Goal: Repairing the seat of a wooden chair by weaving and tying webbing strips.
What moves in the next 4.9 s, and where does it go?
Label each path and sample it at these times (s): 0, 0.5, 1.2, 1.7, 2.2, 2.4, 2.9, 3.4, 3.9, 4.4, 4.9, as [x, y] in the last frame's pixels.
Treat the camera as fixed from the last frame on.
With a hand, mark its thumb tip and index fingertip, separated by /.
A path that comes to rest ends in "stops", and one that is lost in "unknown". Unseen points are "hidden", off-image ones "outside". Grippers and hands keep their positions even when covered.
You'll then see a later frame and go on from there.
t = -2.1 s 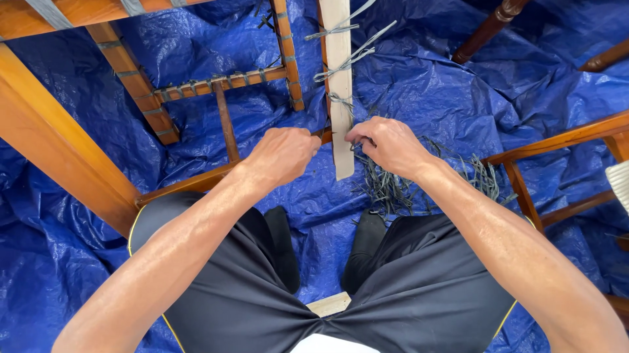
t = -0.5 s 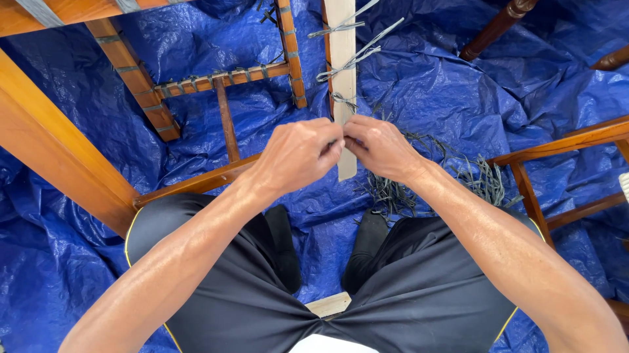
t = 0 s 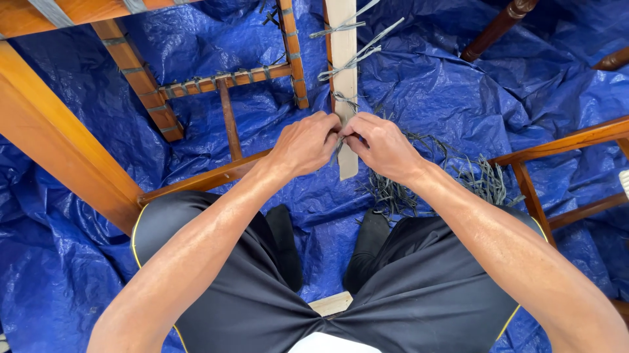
grey plastic tying strip: [341, 138] [352, 136] [344, 124] [347, 123] [349, 124] [350, 121] [346, 122] [347, 124] [349, 126] [347, 129] [346, 130]
left hand: [335, 134]/[336, 131] [343, 119]/[344, 136] [306, 117]/[310, 117] [312, 102]/[315, 107] [315, 100]/[311, 103] [330, 111]/[328, 107] [336, 123]/[333, 118] [340, 127]/[335, 125] [344, 126]/[337, 129] [340, 122]/[338, 124] [339, 119]/[330, 112]
right hand: [348, 140]/[347, 134] [355, 134]/[353, 128] [370, 130]/[375, 132] [367, 130]/[366, 131] [380, 141]/[381, 131] [363, 129]/[375, 119] [356, 130]/[364, 123] [356, 124]/[362, 127] [355, 126]/[356, 130] [355, 132]/[352, 133] [350, 139]/[346, 141]

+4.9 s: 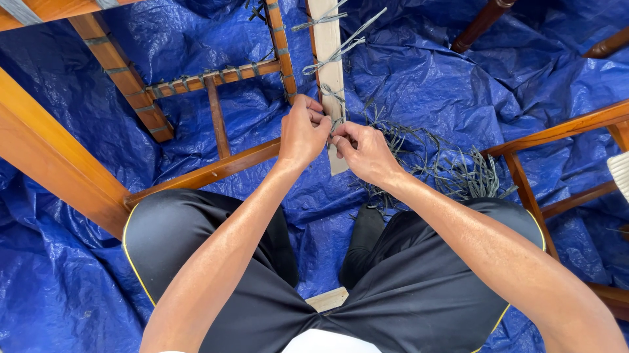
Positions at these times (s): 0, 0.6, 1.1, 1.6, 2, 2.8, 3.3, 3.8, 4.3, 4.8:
left hand: [326, 117]/[317, 110] [328, 121]/[319, 116] [327, 118]/[317, 112] [326, 120]/[319, 113] [328, 124]/[321, 118] [330, 129]/[329, 124] [329, 128]/[327, 126] [322, 118]/[318, 117] [318, 122]/[312, 109] [301, 117]/[288, 93]
right hand: [338, 138]/[334, 139] [335, 139]/[331, 145] [338, 130]/[343, 139] [330, 145]/[325, 154] [333, 135]/[330, 144] [337, 132]/[342, 127] [349, 123]/[345, 131] [357, 126]/[351, 133] [367, 145]/[362, 145] [385, 185]/[383, 186]

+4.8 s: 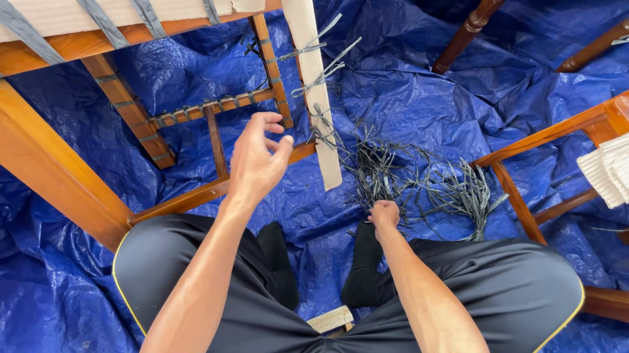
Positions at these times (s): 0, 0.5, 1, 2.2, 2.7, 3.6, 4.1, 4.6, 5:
grey plastic tying strip: hidden [374, 216] [397, 161] [402, 98] [390, 86] [334, 19] outside outside [297, 8]
left hand: [288, 140]/[276, 119] [220, 148]/[212, 131] [273, 139]/[270, 120] [249, 143]/[247, 129] [252, 138]/[250, 128] [290, 47]/[282, 28] [270, 19]/[275, 29] [284, 30]/[286, 48] [275, 16]/[271, 26]
right hand: [378, 202]/[376, 203] [382, 201]/[380, 202] [405, 147]/[403, 148] [434, 97]/[416, 92] [413, 82]/[402, 78] [310, 20]/[304, 21] outside [336, 3]/outside [303, 5]/outside

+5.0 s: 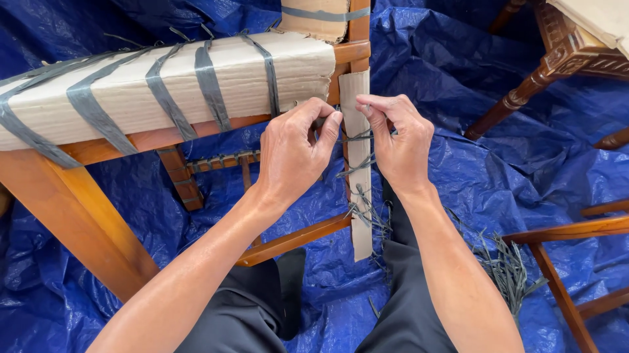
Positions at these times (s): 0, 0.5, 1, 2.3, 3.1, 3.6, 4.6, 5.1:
left hand: [340, 116]/[333, 121] [380, 117]/[375, 110] [350, 108]/[358, 98] [341, 109]/[332, 113] [355, 111]/[342, 110] [349, 113]/[338, 114] [371, 102]/[363, 103] [354, 104]/[373, 79]
right hand: [364, 104]/[363, 96] [360, 120]/[359, 112] [360, 116]/[356, 113] [388, 94]/[388, 99] [388, 98]/[383, 101] [379, 99]/[375, 108] [363, 106]/[365, 101] [369, 109]/[363, 109]

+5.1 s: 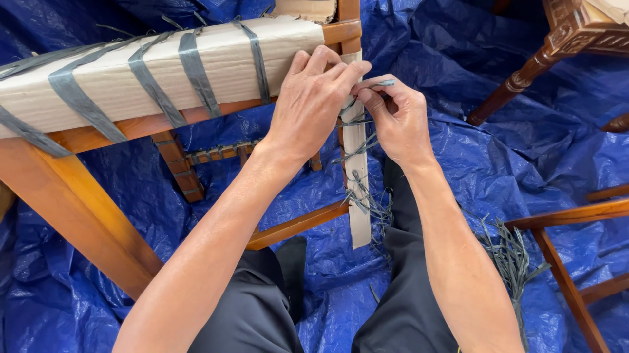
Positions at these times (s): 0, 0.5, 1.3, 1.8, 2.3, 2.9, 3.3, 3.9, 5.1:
left hand: [344, 85]/[362, 58] [354, 84]/[355, 69] [348, 82]/[358, 73] [345, 83]/[346, 73] [345, 80]/[347, 66] [314, 102]/[323, 79] [240, 213]/[244, 193] [190, 343]/[163, 309] [222, 341]/[173, 304]
right hand: [359, 90]/[353, 90] [361, 90]/[363, 80] [363, 86]/[374, 88] [365, 92]/[377, 95] [373, 98]/[378, 101] [395, 102]/[402, 86] [497, 210]/[500, 199] outside [454, 238]/[453, 233]

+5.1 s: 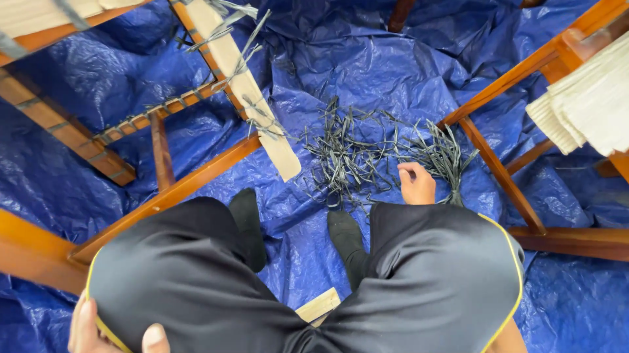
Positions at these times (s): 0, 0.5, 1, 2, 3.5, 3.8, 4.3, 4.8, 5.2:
grey plastic tying strip: hidden [400, 144] [389, 91] [333, 124] [303, 160] [310, 165] [283, 184] [286, 175] [296, 189]
right hand: [403, 171]/[402, 167] [388, 151]/[391, 151] [392, 112]/[390, 106] [338, 118]/[337, 118] [314, 163]/[316, 160] [308, 161]/[310, 157] [292, 179]/[290, 173] [296, 179]/[288, 175] [296, 177]/[295, 172]

